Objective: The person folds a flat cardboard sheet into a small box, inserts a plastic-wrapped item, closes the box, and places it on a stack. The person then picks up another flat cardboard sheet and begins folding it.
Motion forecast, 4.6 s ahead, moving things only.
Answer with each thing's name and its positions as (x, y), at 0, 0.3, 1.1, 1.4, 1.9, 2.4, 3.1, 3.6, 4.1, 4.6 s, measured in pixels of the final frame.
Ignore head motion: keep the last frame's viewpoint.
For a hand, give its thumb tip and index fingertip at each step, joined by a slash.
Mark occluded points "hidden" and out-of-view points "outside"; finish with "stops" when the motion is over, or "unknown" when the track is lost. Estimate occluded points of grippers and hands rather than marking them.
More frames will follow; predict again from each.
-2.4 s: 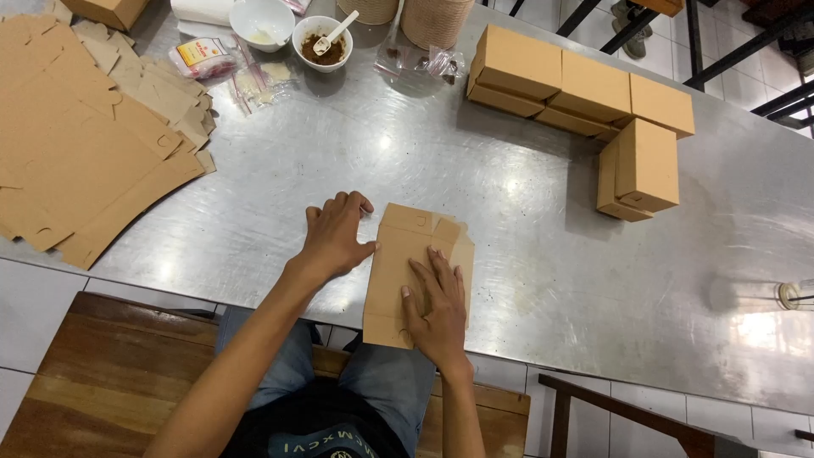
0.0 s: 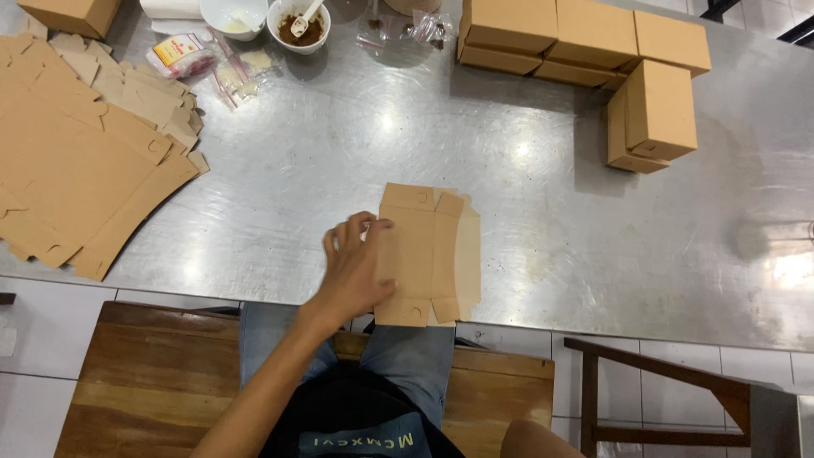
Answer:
brown die-cut cardboard box blank: (426, 254) (425, 252) (422, 250) (418, 252) (384, 255) (376, 249) (372, 245) (366, 244) (363, 248) (358, 245)
left hand: (390, 287)/(391, 226) (442, 320)/(440, 260) (444, 312)/(432, 286) (395, 292)/(395, 290) (294, 306)/(288, 302) (342, 313)/(332, 297) (410, 290)/(417, 289) (414, 304)/(417, 293) (418, 323)/(424, 298) (417, 312)/(421, 296)

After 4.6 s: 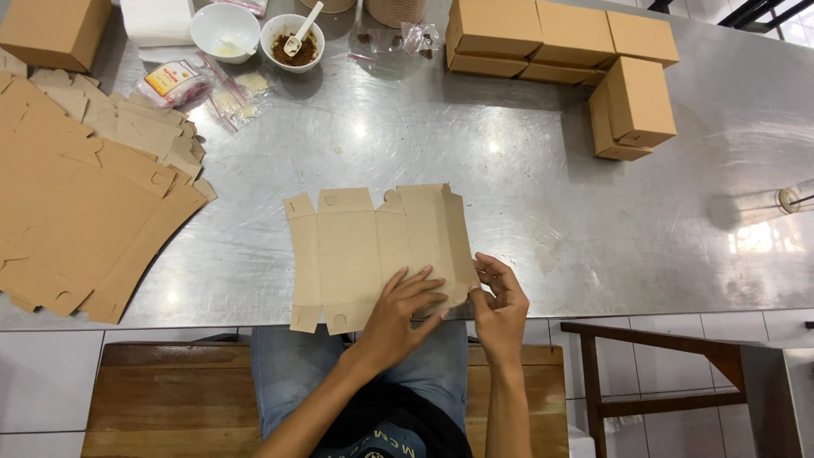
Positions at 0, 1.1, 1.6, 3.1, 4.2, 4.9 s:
left hand: (447, 313)/(449, 298) (417, 262)/(430, 265) (429, 273)/(438, 274) (428, 283)/(439, 280) (434, 296)/(436, 290) (444, 320)/(445, 301)
right hand: (470, 289)/(476, 257) (474, 278)/(474, 279) (458, 276)/(460, 276) (444, 285)/(441, 283) (460, 252)/(472, 213) (473, 229)/(480, 185)

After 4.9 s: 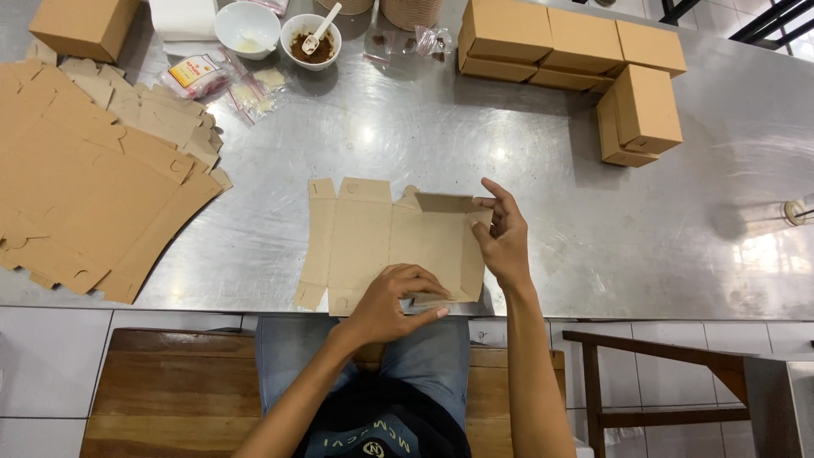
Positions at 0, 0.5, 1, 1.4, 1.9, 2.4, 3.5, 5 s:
brown die-cut cardboard box blank: (392, 243) (368, 257) (354, 246) (362, 233) (365, 244) (363, 247) (370, 229) (392, 245)
left hand: (447, 314)/(448, 296) (421, 228)/(432, 246) (427, 261)/(433, 256) (422, 271)/(428, 255) (435, 277)/(434, 283) (430, 281)/(426, 268) (422, 278)/(423, 271) (398, 260)/(402, 243)
right hand: (478, 228)/(486, 185) (455, 251)/(453, 252) (469, 271)/(476, 268) (451, 277)/(452, 263) (431, 291)/(436, 274) (440, 277)/(444, 268) (409, 314)/(442, 226) (412, 293)/(412, 274)

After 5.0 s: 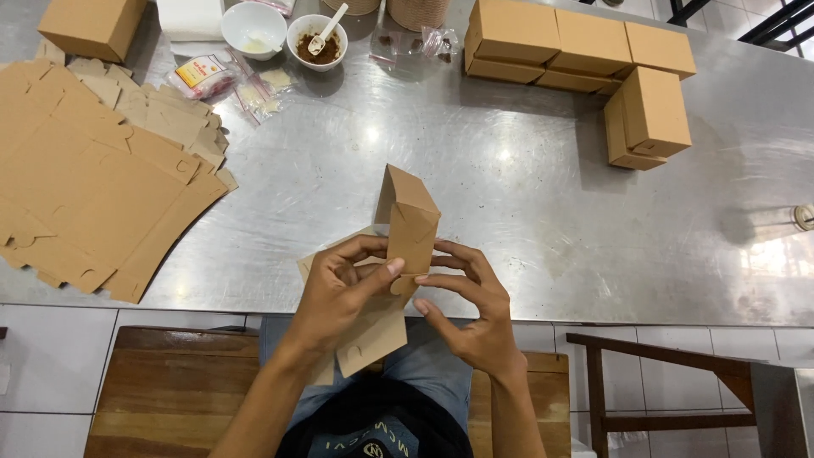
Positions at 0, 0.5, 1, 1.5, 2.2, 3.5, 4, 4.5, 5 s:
brown die-cut cardboard box blank: (397, 248) (401, 249) (396, 253) (395, 254) (392, 254) (337, 257) (380, 256) (422, 232) (441, 214)
left hand: (403, 264)/(407, 246) (413, 275)/(417, 265) (421, 285)/(421, 261) (425, 292)/(420, 258) (426, 292)/(416, 259) (384, 315)/(440, 290) (375, 329)/(384, 338) (338, 281)/(376, 262) (428, 282)/(434, 250)
right hand: (417, 296)/(417, 278) (424, 287)/(437, 286) (439, 276)/(452, 280) (438, 271)/(449, 275) (438, 271)/(442, 269) (468, 271)/(433, 247) (478, 251)/(447, 235) (464, 255)/(459, 247) (460, 253)/(462, 237)

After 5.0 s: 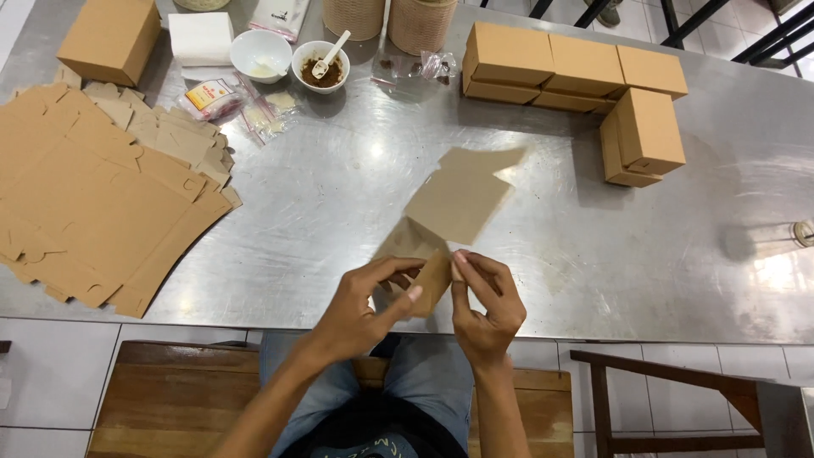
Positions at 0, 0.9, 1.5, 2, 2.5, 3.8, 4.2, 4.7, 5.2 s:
brown die-cut cardboard box blank: (439, 229) (376, 250) (371, 276) (370, 279) (365, 282) (326, 243) (353, 251) (363, 247) (369, 241)
left hand: (426, 296)/(432, 264) (417, 289)/(425, 296) (411, 290)/(410, 276) (409, 289)/(407, 273) (416, 291)/(415, 271) (382, 276)/(378, 284) (384, 306)/(384, 302) (385, 329)/(391, 283) (399, 280)/(396, 279)
right hand: (458, 268)/(459, 252) (447, 275)/(431, 282) (430, 274)/(436, 279) (428, 279)/(435, 284) (438, 283)/(439, 274) (406, 319)/(415, 264) (388, 329)/(399, 277) (426, 287)/(422, 278) (434, 286)/(432, 280)

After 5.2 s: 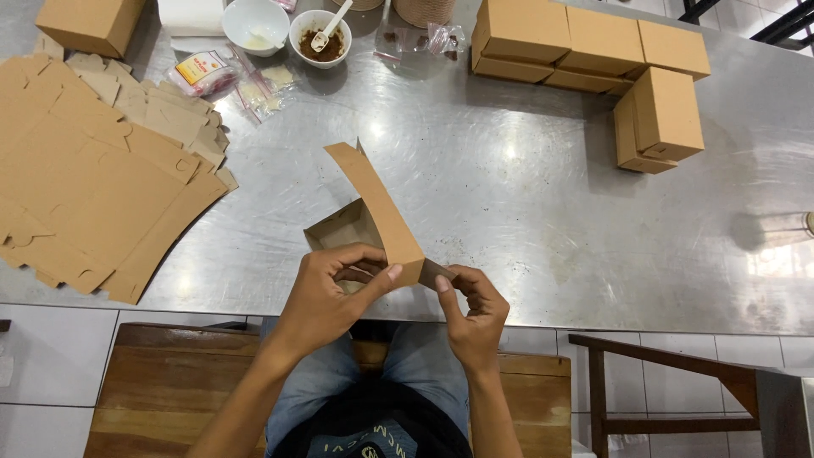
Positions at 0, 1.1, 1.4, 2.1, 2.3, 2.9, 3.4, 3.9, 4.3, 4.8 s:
brown die-cut cardboard box blank: (373, 229) (352, 242) (353, 242) (339, 267) (340, 272) (340, 260) (337, 250) (377, 235) (403, 245) (434, 244)
left hand: (404, 272)/(401, 271) (409, 285)/(412, 277) (409, 287)/(412, 280) (416, 283)/(412, 277) (410, 284)/(409, 274) (402, 283)/(397, 264) (396, 271)/(393, 265) (421, 281)/(418, 270) (352, 254)/(325, 217) (364, 242)/(365, 232)
right hand: (440, 277)/(438, 270) (420, 279)/(421, 273) (421, 278)/(422, 273) (412, 285)/(417, 272) (415, 285)/(412, 271) (410, 294)/(403, 268) (413, 293)/(426, 256) (421, 280)/(431, 247) (463, 253)/(482, 223) (487, 262)/(519, 238)

